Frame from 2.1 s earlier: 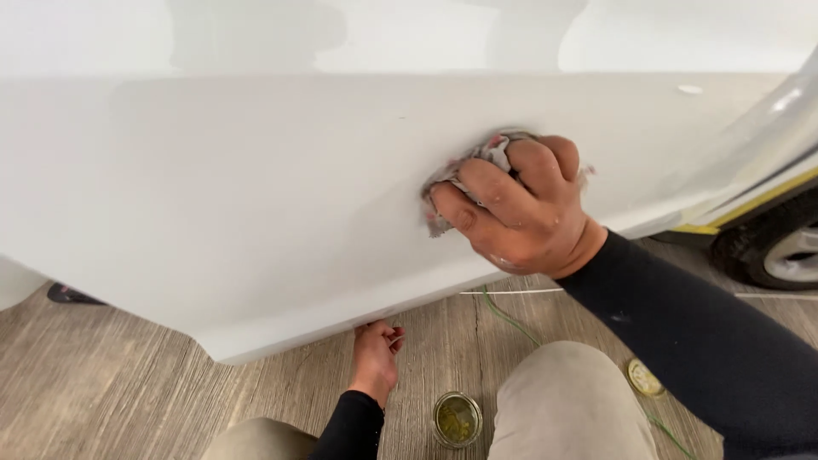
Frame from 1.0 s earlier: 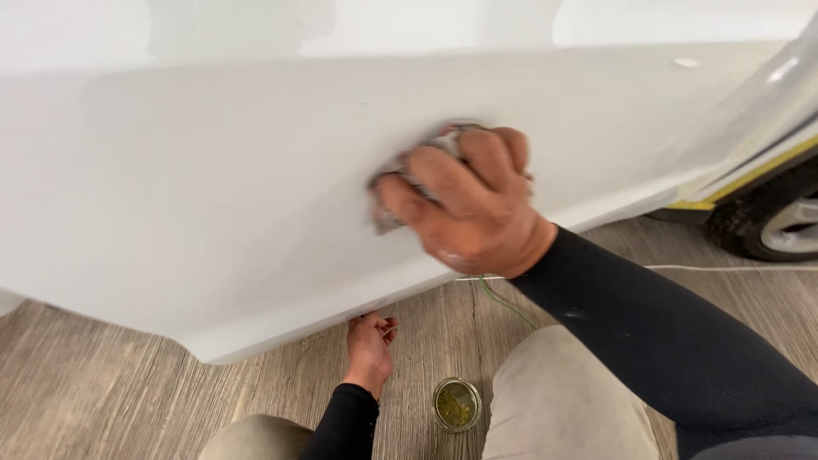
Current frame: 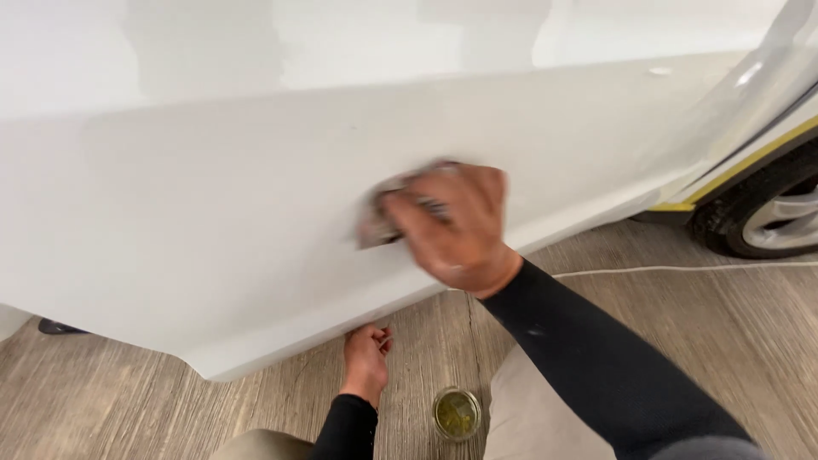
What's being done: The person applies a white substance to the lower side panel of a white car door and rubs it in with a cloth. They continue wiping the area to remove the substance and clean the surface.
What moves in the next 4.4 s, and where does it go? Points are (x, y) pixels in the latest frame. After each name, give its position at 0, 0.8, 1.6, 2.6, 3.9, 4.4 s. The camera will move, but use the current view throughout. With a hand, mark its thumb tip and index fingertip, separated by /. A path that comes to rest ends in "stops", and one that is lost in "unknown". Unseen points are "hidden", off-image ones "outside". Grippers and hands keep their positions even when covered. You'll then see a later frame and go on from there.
crumpled gray stained cloth: (399, 207) (385, 158) (384, 143) (293, 154) (447, 286) (421, 302)
left hand: (376, 337)/(371, 323) (378, 336)/(372, 321) (377, 333)/(371, 320) (376, 328)/(372, 317) (365, 337)/(352, 314) (359, 333)/(337, 304)
right hand: (366, 218)/(384, 201) (389, 144)/(365, 146) (406, 136)/(373, 133) (261, 157)/(292, 118) (484, 277)/(485, 272) (452, 278)/(455, 276)

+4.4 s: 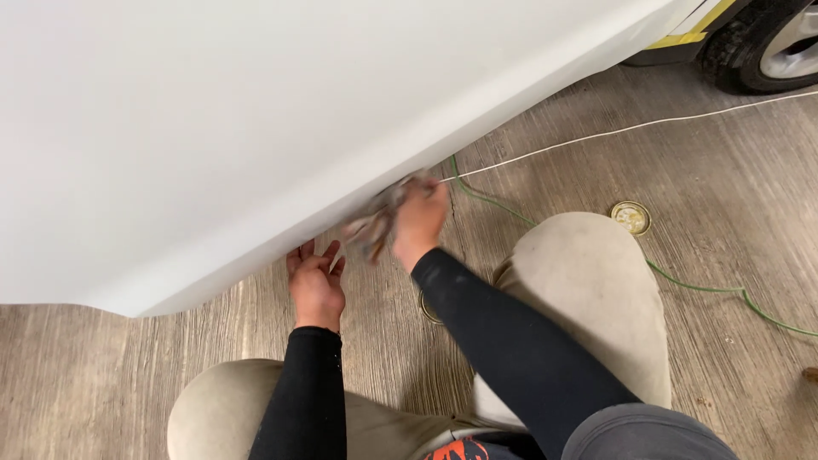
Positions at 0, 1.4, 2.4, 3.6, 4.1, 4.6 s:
crumpled gray stained cloth: (381, 217) (353, 257) (345, 261) (311, 292) (288, 268) (255, 284)
left hand: (327, 261)/(299, 235) (296, 273)/(268, 241) (279, 280)/(258, 268) (229, 294)/(217, 268) (271, 272)/(264, 274) (252, 290)/(234, 285)
right hand: (411, 185)/(415, 181) (345, 236)/(352, 215) (340, 243)/(351, 230) (312, 265)/(317, 255) (309, 245)/(313, 230) (386, 176)/(345, 185)

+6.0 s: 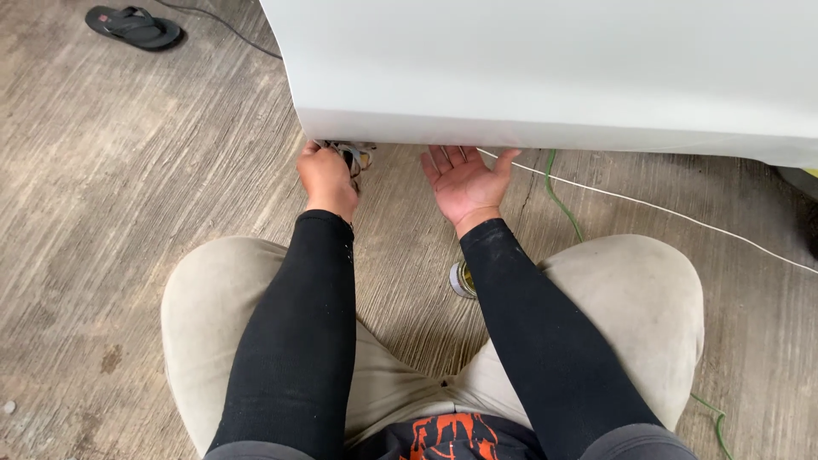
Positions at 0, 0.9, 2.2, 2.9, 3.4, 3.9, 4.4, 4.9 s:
crumpled gray stained cloth: (348, 158) (348, 154) (375, 153) (416, 173) (431, 170) (423, 165) (414, 164) (439, 174)
left hand: (327, 144)/(316, 130) (329, 144)/(311, 136) (359, 145)/(340, 129) (393, 160)/(385, 148) (444, 185)/(424, 141) (437, 183)/(415, 141) (425, 183)/(404, 136) (444, 196)/(450, 153)
right hand: (519, 144)/(468, 132) (528, 143)/(465, 130) (527, 142)/(468, 133) (527, 150)/(465, 136) (522, 149)/(465, 140) (527, 150)/(470, 137) (536, 145)/(477, 134) (537, 144)/(471, 134)

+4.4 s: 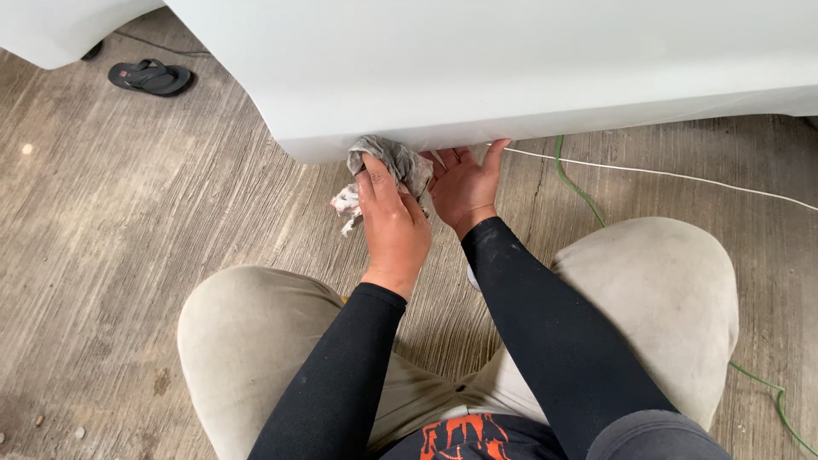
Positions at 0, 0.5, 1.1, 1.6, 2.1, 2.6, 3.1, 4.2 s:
crumpled gray stained cloth: (386, 176) (413, 181) (448, 160) (430, 159) (430, 162) (431, 160) (433, 161) (424, 151)
left hand: (400, 193)/(370, 151) (422, 203)/(420, 160) (460, 188)/(453, 106) (450, 187)/(450, 108) (434, 181)/(435, 132) (436, 178)/(436, 130) (436, 179)/(438, 131) (426, 169)/(416, 126)
right hand: (512, 137)/(455, 135) (509, 136)/(446, 136) (507, 133)/(484, 160) (491, 127)/(474, 153) (458, 111)/(466, 135) (454, 106)/(464, 130) (453, 105)/(462, 129) (443, 148)/(468, 127)

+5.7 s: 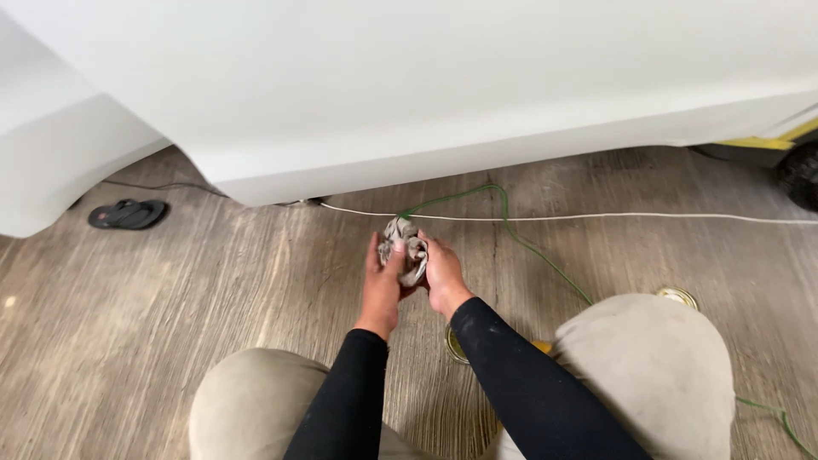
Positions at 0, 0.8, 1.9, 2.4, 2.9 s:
crumpled gray stained cloth: (404, 250) (406, 284) (410, 295) (414, 310) (386, 327)
small open metal tin: (458, 342) (458, 342) (464, 338) (426, 289) (401, 273)
left hand: (400, 239)/(375, 233) (410, 268)/(401, 272) (408, 273)/(406, 282) (401, 280)/(397, 288) (398, 278)/(390, 299)
right hand: (423, 234)/(417, 246) (430, 254)/(425, 275) (461, 358)/(461, 306) (431, 314)/(429, 261) (399, 298)/(395, 240)

